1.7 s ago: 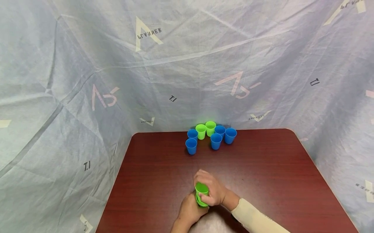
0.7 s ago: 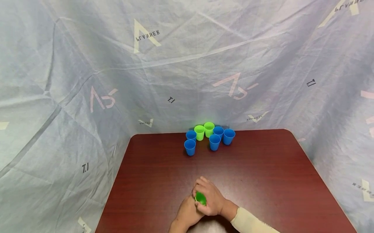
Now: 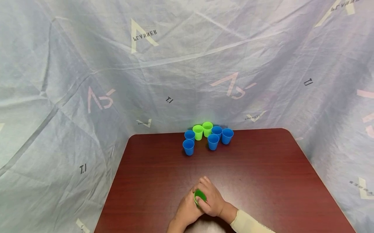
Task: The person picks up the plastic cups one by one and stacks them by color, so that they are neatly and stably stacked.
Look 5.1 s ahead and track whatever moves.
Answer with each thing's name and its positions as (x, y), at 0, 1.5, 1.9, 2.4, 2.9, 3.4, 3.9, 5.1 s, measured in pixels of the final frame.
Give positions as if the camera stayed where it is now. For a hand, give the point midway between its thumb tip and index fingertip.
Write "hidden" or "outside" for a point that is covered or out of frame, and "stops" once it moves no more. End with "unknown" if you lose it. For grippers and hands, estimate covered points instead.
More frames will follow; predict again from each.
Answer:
right hand: (195, 195) (201, 177) (201, 170) (201, 166) (202, 160) (203, 153) (202, 148) (198, 137)

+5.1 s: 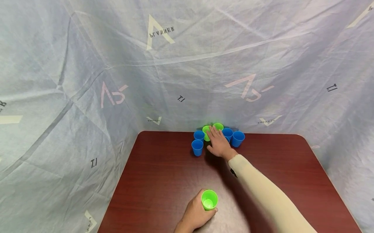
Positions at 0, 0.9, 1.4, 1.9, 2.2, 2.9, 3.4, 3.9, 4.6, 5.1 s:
green plastic cup: (206, 133) (206, 133) (206, 133) (207, 134) (207, 133) (209, 134) (209, 138) (207, 145) (209, 152) (210, 157)
right hand: (208, 138) (206, 134) (206, 132) (206, 132) (206, 132) (206, 131) (205, 134) (204, 139) (208, 146) (209, 149)

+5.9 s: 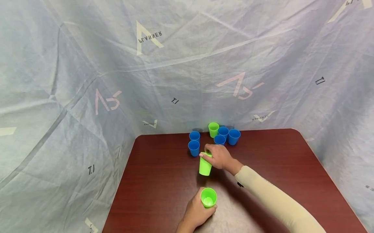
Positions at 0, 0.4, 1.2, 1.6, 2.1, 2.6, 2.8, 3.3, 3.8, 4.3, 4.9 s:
green plastic cup: (205, 164) (206, 169) (207, 175) (207, 178) (207, 183) (206, 187) (206, 188) (207, 191) (208, 193) (209, 193) (206, 193)
right hand: (204, 155) (204, 160) (205, 165) (205, 167) (204, 172) (202, 183) (203, 186) (204, 193) (204, 196) (203, 196) (200, 194)

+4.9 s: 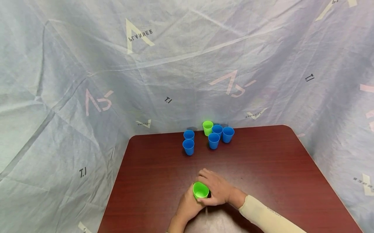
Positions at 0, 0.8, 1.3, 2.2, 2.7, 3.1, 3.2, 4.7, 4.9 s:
green plastic cup: (201, 191) (192, 188) stops
left hand: (205, 191) (197, 189) stops
right hand: (196, 193) (204, 169) (206, 156) (209, 147) (208, 144) (206, 143) (206, 143) (205, 133) (204, 131)

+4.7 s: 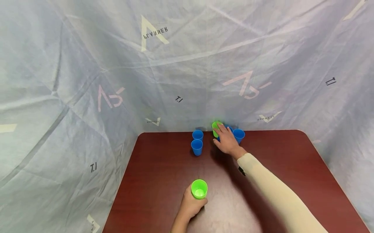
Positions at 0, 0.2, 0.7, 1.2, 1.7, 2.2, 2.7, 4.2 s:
green plastic cup: (216, 129) (216, 129) (215, 128) (214, 131) (209, 137) (216, 160) (212, 165) (210, 163)
right hand: (214, 134) (214, 132) (214, 128) (213, 132) (213, 132) (206, 145) (207, 156) (211, 165)

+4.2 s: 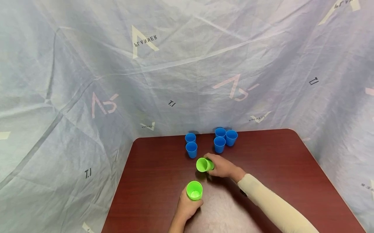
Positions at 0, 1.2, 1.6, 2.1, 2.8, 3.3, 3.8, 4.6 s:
green plastic cup: (205, 165) (197, 176) (195, 183) (195, 190) stops
left hand: (200, 194) (200, 195) (201, 195) (201, 192) (197, 193) (198, 210) (212, 212) (213, 212)
right hand: (206, 167) (195, 177) (193, 185) (193, 192) (202, 180) (216, 165) (219, 152) (219, 150)

